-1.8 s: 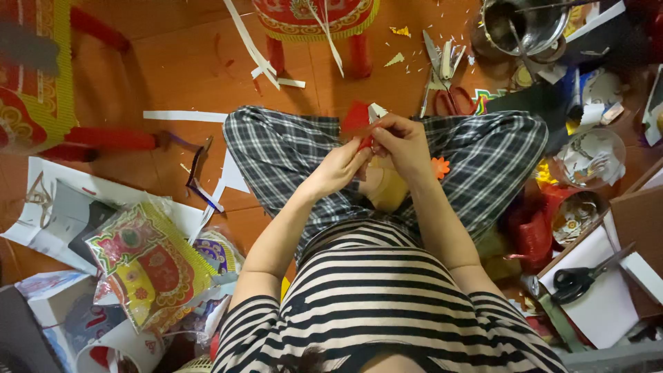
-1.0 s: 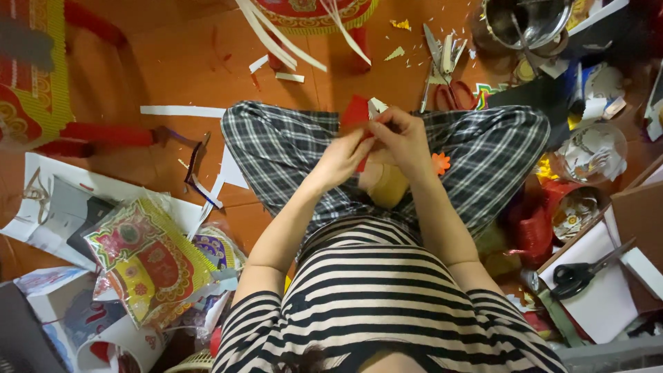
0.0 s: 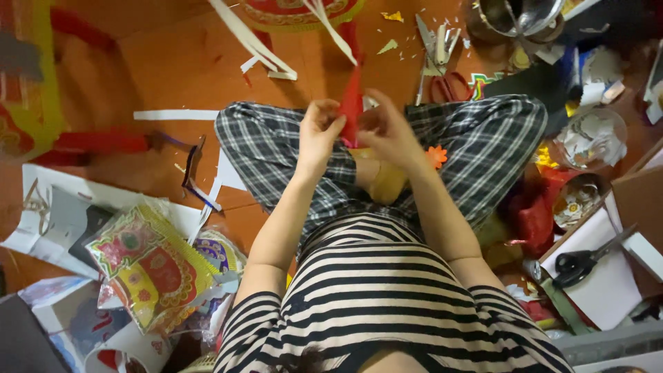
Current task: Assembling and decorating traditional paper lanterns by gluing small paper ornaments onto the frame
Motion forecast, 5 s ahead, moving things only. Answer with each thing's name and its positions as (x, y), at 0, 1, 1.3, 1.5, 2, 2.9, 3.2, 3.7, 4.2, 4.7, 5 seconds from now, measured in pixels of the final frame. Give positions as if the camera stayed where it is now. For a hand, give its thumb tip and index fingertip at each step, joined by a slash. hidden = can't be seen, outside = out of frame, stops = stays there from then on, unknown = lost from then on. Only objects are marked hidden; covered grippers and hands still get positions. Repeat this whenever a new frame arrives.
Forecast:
red paper cone: (351, 107) (365, 121) (359, 132) (361, 141) (355, 141) (362, 102) (362, 101) (370, 104) (383, 116) (390, 75) (392, 70)
cream stapler: (444, 46) (444, 46) (444, 46) (444, 46) (444, 46) (444, 46) (452, 36) (387, 120) (376, 128) (401, 89) (397, 98)
left hand: (342, 118)/(337, 104) (354, 133)/(349, 123) (347, 130)/(349, 126) (353, 132)/(354, 130) (354, 135)/(359, 111) (351, 110)/(349, 112) (352, 112)/(354, 110) (360, 115)/(359, 114) (366, 120)/(370, 115) (369, 83)/(369, 79) (352, 102)/(355, 81)
right hand: (359, 137)/(371, 91) (379, 120)/(379, 119) (385, 119)/(382, 123) (374, 129)/(375, 131) (359, 145)/(360, 140) (437, 79)/(427, 67) (441, 40)/(476, 20) (384, 124)/(396, 107) (372, 136)/(375, 126) (403, 91)/(400, 84) (404, 113)/(412, 86)

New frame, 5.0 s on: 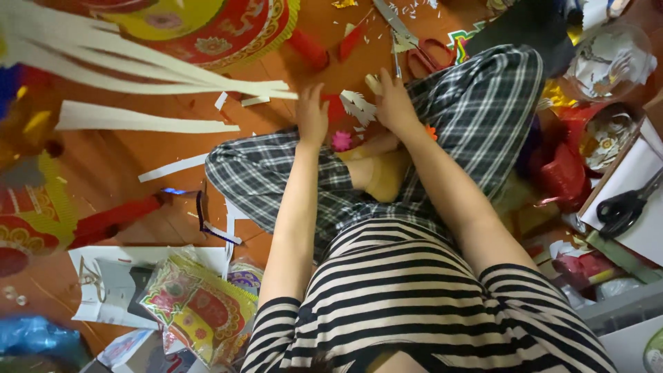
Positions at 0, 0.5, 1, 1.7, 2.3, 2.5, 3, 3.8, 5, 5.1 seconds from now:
red paper triangle: (334, 108) (334, 108) (334, 108) (330, 129) (374, 147) (372, 152) (359, 150) (359, 152) (351, 138) (352, 138)
small white paper strip: hidden hidden hidden outside (463, 151) (364, 125) (360, 117) hidden hidden hidden
left hand: (327, 104)/(322, 83) (335, 117)/(334, 107) (337, 116)/(324, 122) (322, 124)/(314, 116) (353, 148)/(355, 142) (359, 140)/(354, 137) (350, 139)/(350, 139) (355, 143)/(356, 129) (359, 131)/(354, 135) (357, 132)/(352, 133)
right hand: (381, 99)/(381, 69) (379, 97)/(376, 70) (392, 110)/(404, 86) outside (468, 137)/(462, 130) (370, 134)/(370, 116) (382, 116)/(368, 114) (371, 120)/(374, 118) (376, 115)/(379, 113) (376, 114)/(378, 113)

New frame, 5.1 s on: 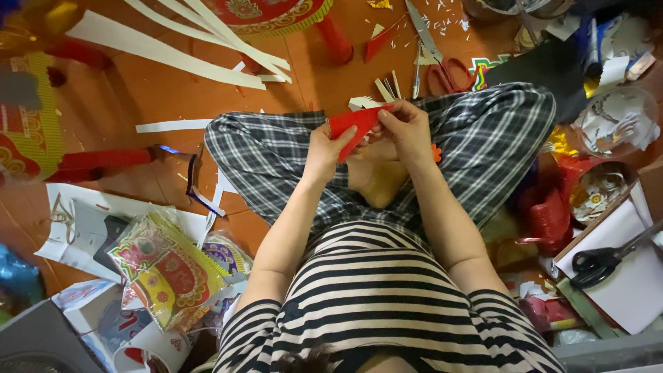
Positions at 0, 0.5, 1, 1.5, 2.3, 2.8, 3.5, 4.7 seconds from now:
red paper triangle: (353, 128) (347, 148) (346, 156) (352, 136) (362, 117) (373, 125) (366, 94) (382, 99)
left hand: (360, 124)/(354, 125) (336, 153)/(345, 143) (347, 148)/(358, 137) (354, 136)/(354, 145) (358, 126)/(358, 141) (364, 129)/(366, 138) (360, 90)/(366, 76) (372, 101)/(367, 100)
right hand: (381, 111)/(383, 111) (377, 137)/(377, 135) (371, 141)/(368, 146) (370, 130)/(363, 108) (394, 89)/(394, 94) (386, 100)/(392, 106) (361, 118)/(368, 112) (405, 92)/(406, 89)

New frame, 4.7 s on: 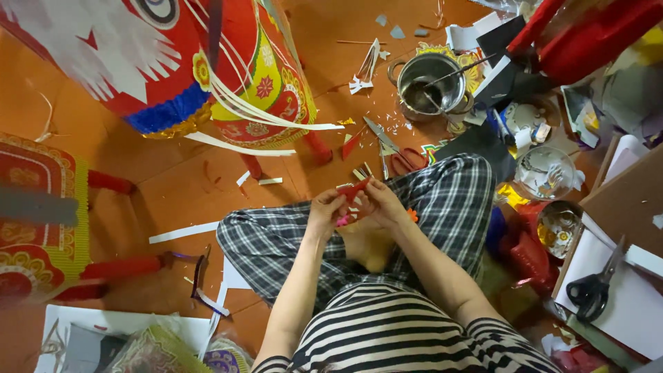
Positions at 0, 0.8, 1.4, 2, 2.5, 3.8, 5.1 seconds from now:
red paper triangle: (353, 193) (346, 207) (345, 192) (339, 187) (339, 187) (333, 197) (346, 185)
cream stapler: (363, 172) (363, 172) (363, 172) (359, 184) (357, 191) (369, 186) (369, 186)
left hand: (345, 195)/(342, 194) (345, 202)/(343, 188) (338, 205)/(341, 181) (331, 204)/(331, 207) (332, 197)/(331, 196) (339, 196)/(338, 192) (346, 189)/(347, 180)
right hand: (370, 185)/(370, 182) (354, 204)/(356, 200) (345, 213)/(346, 208) (352, 183)/(354, 179) (354, 188)/(356, 184) (393, 138)/(394, 127) (412, 121)/(424, 103)

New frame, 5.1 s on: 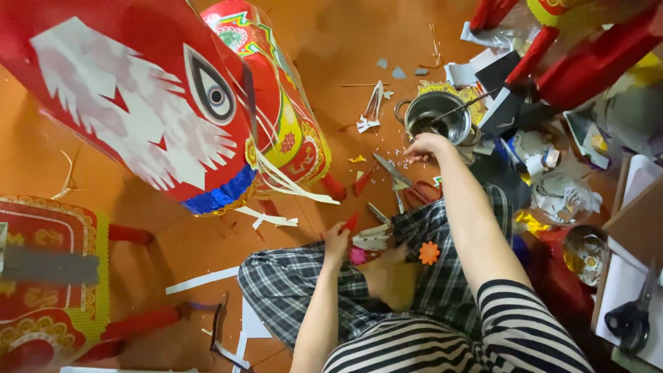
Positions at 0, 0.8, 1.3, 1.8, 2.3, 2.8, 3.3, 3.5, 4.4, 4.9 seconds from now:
red paper triangle: (349, 224) (366, 227) (359, 276) (359, 271) (347, 248) (334, 236) (344, 229) (347, 239) (349, 235) (352, 236)
left hand: (349, 228)/(350, 219) (361, 235)/(358, 228) (358, 277)/(368, 274) (351, 278)/(358, 274) (346, 257)/(343, 252) (333, 237)/(337, 227) (341, 237)/(354, 229) (340, 244)/(353, 238) (343, 243)/(346, 233) (351, 246)/(352, 236)
right hand: (408, 156)/(417, 139) (401, 215)/(387, 200) (369, 278)/(364, 277) (369, 264)/(366, 262) (360, 183)/(355, 175) (363, 220)/(358, 206) (373, 240)/(368, 221) (363, 243)/(363, 245) (359, 246)/(362, 241) (353, 235)/(356, 234)

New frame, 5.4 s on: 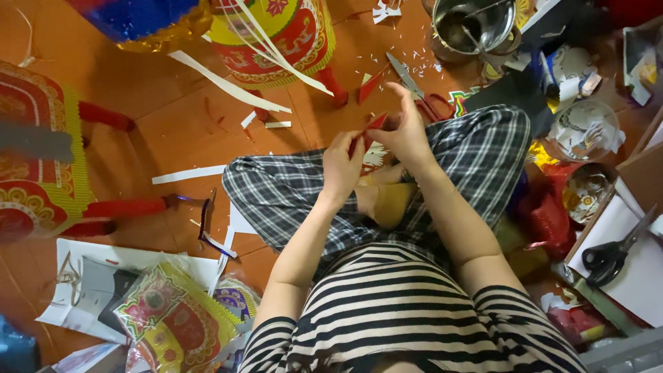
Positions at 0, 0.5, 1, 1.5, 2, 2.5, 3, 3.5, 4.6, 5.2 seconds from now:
red paper cone: (369, 87) (369, 87) (369, 87) (382, 88) (400, 78) (382, 94) (384, 104) hidden hidden hidden
red paper triangle: (372, 127) (364, 147) (356, 137) hidden hidden hidden hidden (366, 122) (379, 115) (355, 142)
left hand: (363, 140)/(365, 135) (355, 150)/(356, 146) (355, 144)/(354, 132) (353, 142)/(349, 133) (382, 114)/(383, 87) (360, 134)/(356, 131) (347, 136)/(342, 130) (367, 143)/(367, 137) (371, 139)/(373, 130) (373, 177)/(376, 173)
right hand: (367, 134)/(385, 81) (371, 137)/(378, 91) (379, 74)/(375, 69) (376, 81)/(391, 74) (384, 104)/(386, 62) (392, 94)/(388, 85) (409, 122)/(387, 104) (424, 100)/(416, 98) (444, 90)/(431, 60) (392, 169)/(387, 167)

